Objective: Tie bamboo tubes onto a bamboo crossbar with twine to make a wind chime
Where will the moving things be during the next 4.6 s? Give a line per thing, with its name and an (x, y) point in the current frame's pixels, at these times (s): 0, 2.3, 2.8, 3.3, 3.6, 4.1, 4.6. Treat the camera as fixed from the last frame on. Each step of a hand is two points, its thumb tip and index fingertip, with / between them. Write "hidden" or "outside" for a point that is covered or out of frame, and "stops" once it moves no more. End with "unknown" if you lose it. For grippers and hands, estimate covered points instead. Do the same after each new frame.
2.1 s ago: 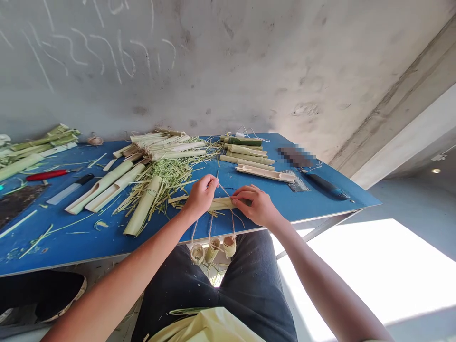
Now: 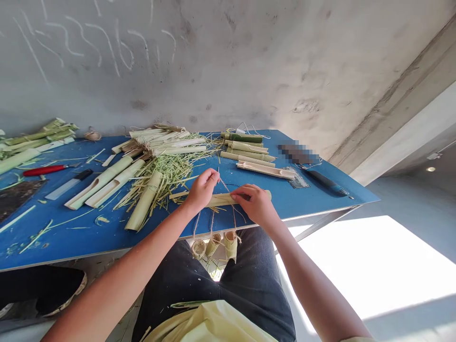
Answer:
split bamboo crossbar with twine: (228, 199) (192, 241) (198, 141) (241, 169) (236, 185) (236, 169) (226, 201)
bunch of three strung bamboo tubes: (214, 246) (202, 282) (176, 257) (146, 228) (161, 172) (182, 154) (189, 152)
left hand: (220, 172)/(218, 181) (195, 304)/(193, 251) unknown
right hand: (234, 194)/(229, 196) (192, 233)/(182, 212) (185, 161)/(191, 164) (245, 176)/(243, 173) (236, 184)/(237, 180) (237, 174)/(237, 173) (228, 195)/(225, 187)

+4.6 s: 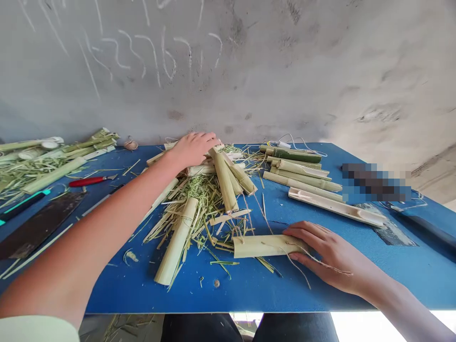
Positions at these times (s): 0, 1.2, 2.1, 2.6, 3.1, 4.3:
split bamboo crossbar with twine: (274, 246) (285, 254) stops
notched bamboo tube: (177, 239) (199, 295) outside (178, 333) (166, 269) (160, 277)
loose length of twine: hidden hidden hidden (296, 220) (303, 291) outside
left hand: (204, 154)/(216, 145) (132, 307)/(151, 323) outside outside/(188, 313) (188, 289)/(190, 265) outside
right hand: (290, 250)/(281, 234) outside/(301, 289) (374, 333)/(360, 322) (290, 207)/(300, 221) (296, 252)/(294, 251) outside

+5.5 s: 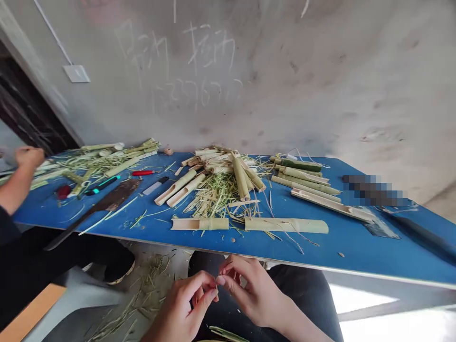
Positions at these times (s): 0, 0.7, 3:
loose length of twine: (217, 283) (194, 274) hidden
left hand: (215, 286)/(216, 297) (186, 268)/(193, 273) (211, 241)/(212, 251)
right hand: (219, 278)/(220, 283) (198, 279)/(195, 277) unknown

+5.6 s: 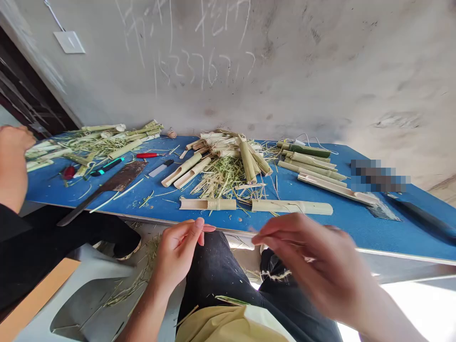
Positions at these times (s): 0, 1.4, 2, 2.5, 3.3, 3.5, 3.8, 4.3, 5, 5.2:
loose length of twine: (235, 235) (232, 232) (235, 235) (238, 240) (230, 248) (244, 229) (246, 232) (239, 230) (225, 245) (227, 249)
left hand: (203, 220)/(204, 245) (226, 229)/(230, 234) (229, 221)/(231, 224) (225, 220)/(226, 226) (223, 216)/(219, 224) (228, 220)/(225, 228) (243, 227)/(243, 233) (221, 222)/(221, 226) (225, 248)/(230, 227) (240, 260)/(233, 208)
right hand: (276, 240)/(267, 236) (237, 238)/(231, 242) (239, 241)/(237, 241) (242, 244)/(244, 247) (237, 246)/(239, 261) (265, 222)/(263, 238) (253, 226)/(249, 242) (259, 231)/(249, 239) (240, 232)/(250, 245) (241, 234)/(247, 243)

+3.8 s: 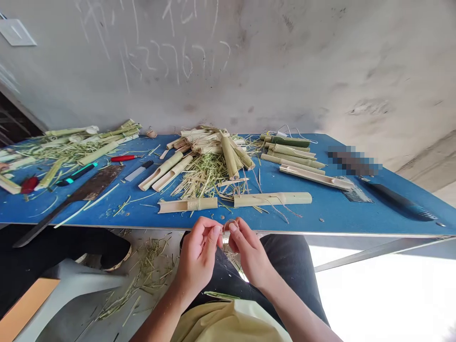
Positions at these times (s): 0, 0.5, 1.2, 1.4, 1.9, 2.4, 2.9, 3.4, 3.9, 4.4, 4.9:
loose length of twine: (223, 231) (216, 230) (199, 248) (205, 251) (214, 233) (215, 236) (213, 233) (208, 236) (208, 235) (207, 241) (209, 242)
left hand: (218, 226)/(221, 232) (194, 224)/(197, 228) (197, 252)/(201, 229) (213, 263)/(206, 209) (208, 227)/(212, 239) (205, 227)/(211, 236) (205, 221)/(211, 228) (198, 220)/(202, 230) (203, 221)/(205, 232) (198, 224)/(200, 236) (198, 226)/(201, 237)
right hand: (229, 224)/(228, 241) (236, 229)/(228, 238) (216, 232)/(228, 244) (218, 234)/(226, 242) (214, 242)/(223, 245) (210, 229)/(220, 246) (214, 235)/(217, 243) (206, 238)/(210, 240) (212, 237)/(219, 238) (207, 243)/(211, 253) (205, 234)/(206, 245)

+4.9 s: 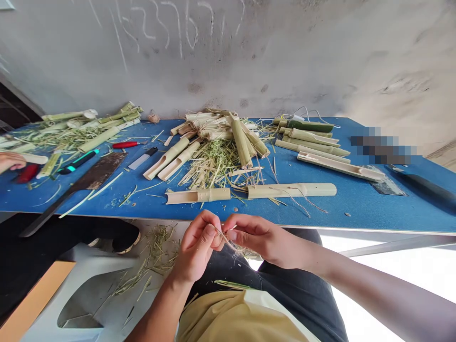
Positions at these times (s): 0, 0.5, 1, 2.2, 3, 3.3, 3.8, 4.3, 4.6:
loose length of twine: (228, 241) (232, 249) (237, 230) (249, 233) (239, 240) (228, 274) (226, 235) (223, 254) (283, 257)
left hand: (215, 223)/(217, 233) (217, 236)/(221, 246) (231, 222)/(230, 221) (256, 237)/(245, 245) (217, 222)/(198, 237) (227, 253)/(185, 247) (183, 221)/(152, 236) (168, 212)/(174, 197) (229, 240)/(231, 207)
right hand: (225, 234)/(224, 243) (232, 240)/(232, 250) (244, 233)/(239, 236) (261, 229)/(260, 236) (264, 216)/(268, 219) (283, 194)/(277, 208) (304, 174)/(290, 186) (298, 181)/(282, 189) (286, 225)/(274, 233)

